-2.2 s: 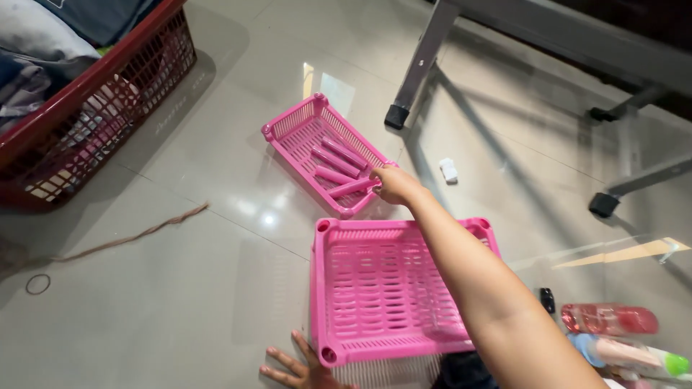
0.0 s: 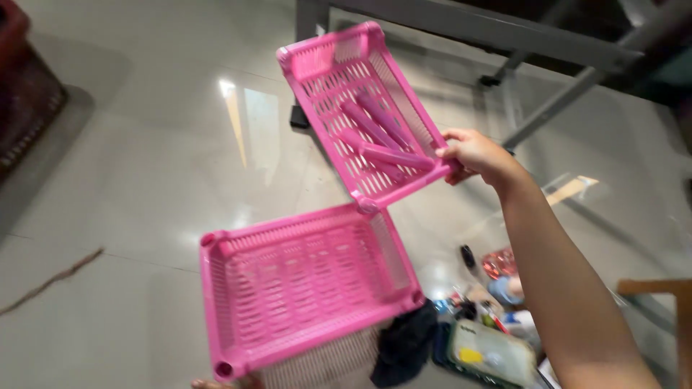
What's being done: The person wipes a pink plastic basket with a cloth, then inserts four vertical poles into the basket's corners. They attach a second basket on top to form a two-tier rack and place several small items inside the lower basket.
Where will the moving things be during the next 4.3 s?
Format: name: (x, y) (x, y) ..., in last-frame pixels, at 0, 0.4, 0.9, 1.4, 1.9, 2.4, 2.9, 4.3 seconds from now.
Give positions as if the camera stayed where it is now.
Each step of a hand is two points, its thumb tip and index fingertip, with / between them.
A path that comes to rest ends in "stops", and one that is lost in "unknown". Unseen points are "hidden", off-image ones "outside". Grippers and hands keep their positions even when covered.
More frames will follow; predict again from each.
pink plastic basket: (364, 117) (456, 206) (422, 245) (420, 270) stops
pink two-tier basket rack: (310, 290) (310, 290) (299, 300) (315, 330) (290, 342) (255, 364) (238, 380) (250, 341)
pink plastic pole: (398, 158) (398, 158) (398, 158) (422, 271) (407, 252) (272, 300) (205, 376) outside
left hand: (277, 354)/(234, 349) (256, 352)/(195, 345) (229, 345)/(204, 342) outside outside outside/(175, 386) outside outside/(179, 383)
right hand: (439, 152)/(432, 149) (510, 244)/(502, 238) (459, 274)/(457, 267) (436, 272)/(440, 257) (411, 256)/(411, 242) (280, 342)/(272, 317) outside outside

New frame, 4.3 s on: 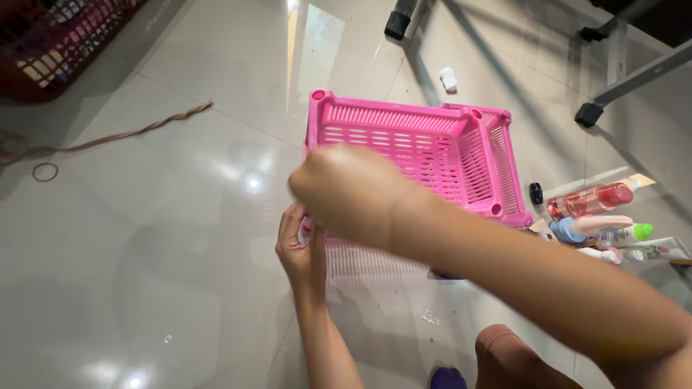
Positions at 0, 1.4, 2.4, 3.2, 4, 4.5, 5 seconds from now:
pink two-tier basket rack: (405, 168) (402, 179) (404, 184) (413, 192) (420, 194) (413, 194) (419, 192)
pink plastic pole: (307, 225) (334, 194) (366, 185) (349, 121) (352, 115) (362, 116) (527, 100)
left hand: (325, 213)/(316, 203) (329, 212)/(314, 193) (334, 222)/(335, 219) (359, 160)/(344, 128) (357, 163)/(344, 130) (353, 161)/(340, 131) (385, 152)/(355, 117)
right hand: (324, 196)/(325, 188) (362, 185)/(325, 194) (385, 185)/(366, 175) (356, 117)/(353, 107) (355, 123)/(351, 121) (369, 109)/(366, 104) (535, 89)/(544, 83)

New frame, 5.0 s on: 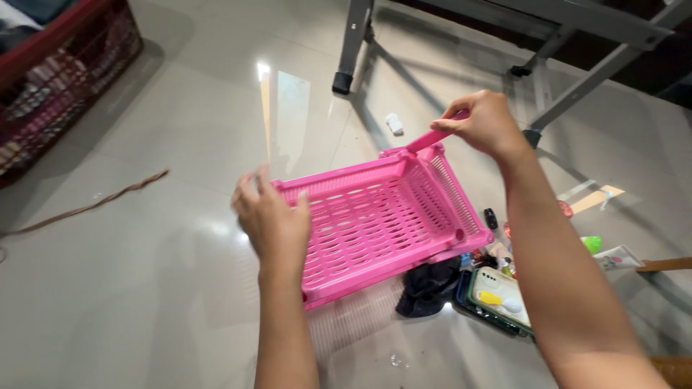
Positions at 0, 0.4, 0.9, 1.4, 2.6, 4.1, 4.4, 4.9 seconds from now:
pink two-tier basket rack: (362, 227) (355, 233) (351, 228) (350, 226) (349, 233) (332, 231) (326, 229) (324, 232)
pink plastic pole: (435, 134) (442, 130) (431, 124) (426, 124) (418, 128) stops
pink plastic pole: hidden hidden hidden hidden hidden (468, 194) (457, 208) (458, 214)
left hand: (307, 197)/(274, 170) (415, 155)/(411, 141) (404, 158)/(406, 147) (417, 150)/(409, 139) (410, 154)/(410, 139) (449, 250)/(421, 223) (441, 247)/(425, 231) (440, 241)/(425, 233)
right hand: (434, 125)/(443, 119) (434, 126)/(436, 122) (417, 129)/(416, 123) (412, 124)/(416, 122) (434, 26)/(432, 28) (470, 192)/(471, 178) (455, 215)/(458, 200) (450, 231)/(454, 220)

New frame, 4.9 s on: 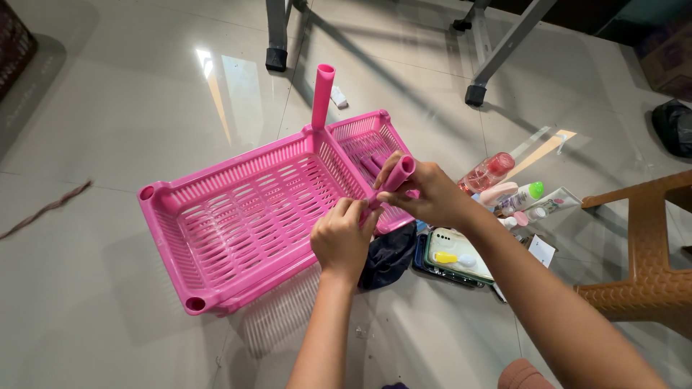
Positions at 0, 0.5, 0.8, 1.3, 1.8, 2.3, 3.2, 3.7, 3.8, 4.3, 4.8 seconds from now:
pink two-tier basket rack: (257, 221) (258, 224) (260, 223) (258, 223) (263, 221) (269, 218) (256, 161) (279, 150) (278, 152) (274, 156) (268, 161)
pink plastic pole: (393, 182) (387, 186) (379, 195) (386, 184) (383, 194) (303, 38) stops
pink plastic pole: hidden hidden hidden hidden hidden hidden (389, 177) (384, 176) (386, 171) (369, 167) (356, 182)
left hand: (380, 211)/(364, 205) (378, 209)/(366, 203) (380, 211)/(366, 204) (380, 212)/(364, 205) (382, 215)/(366, 208) (223, 237)/(224, 227) (314, 233)/(298, 215) (352, 206)/(337, 195) stops
right hand: (382, 200)/(385, 188) (498, 17)/(478, 5) (335, 124)/(338, 107) unknown

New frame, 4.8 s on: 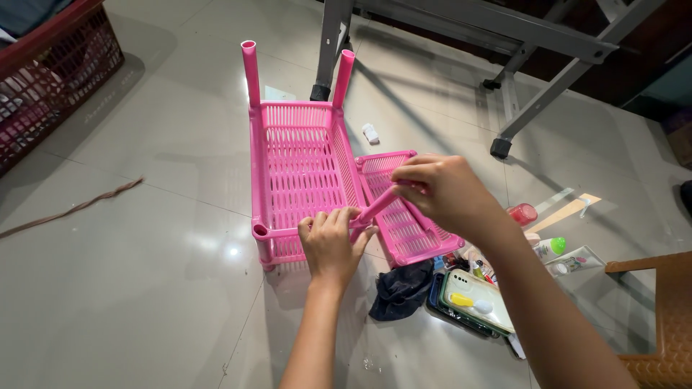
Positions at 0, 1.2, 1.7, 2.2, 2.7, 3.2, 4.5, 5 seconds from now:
pink plastic pole: (379, 204) (377, 202) (377, 200) (379, 201) (377, 203) (376, 201) (280, 208) (281, 204)
left hand: (372, 227)/(357, 214) (372, 227)/(364, 215) (370, 223)/(361, 214) (372, 224)/(361, 214) (374, 222)/(361, 214) (374, 224)/(359, 213) (285, 229)/(270, 218) (278, 229)/(266, 215)
right hand: (395, 193)/(392, 178) (344, 124)/(339, 136) (355, 113)/(349, 140) (351, 126)/(346, 146) (343, 139)/(345, 153) (367, 194)/(368, 180) (265, 206)/(279, 187) (229, 96)/(258, 74)

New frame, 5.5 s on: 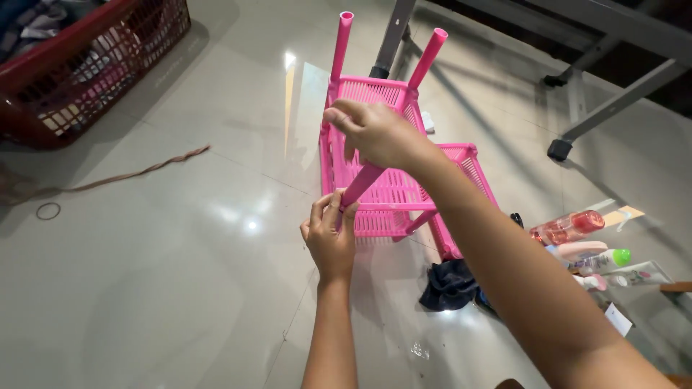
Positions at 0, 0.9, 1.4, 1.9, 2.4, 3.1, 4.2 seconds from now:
pink two-tier basket rack: (376, 160) (386, 152) (382, 151) (389, 142) (389, 142) (389, 142) (372, 147)
pink plastic pole: (362, 182) (359, 175) (345, 186) hidden hidden hidden (352, 202)
dark navy cloth: (448, 285) (442, 287) (353, 165) (359, 170) (373, 182) (372, 195) (369, 192)
left hand: (355, 201)/(341, 188) (361, 194)/(344, 179) (360, 194)/(345, 180) (387, 168)/(357, 141) (387, 179)/(362, 155) (400, 217)/(356, 180) (358, 215)/(345, 203)
right hand: (323, 113)/(331, 127) (439, 285)/(439, 275) (346, 149)/(354, 151) (358, 135)/(351, 130) (335, 83)/(366, 40) (355, 191)/(366, 175) (369, 195)/(375, 194)

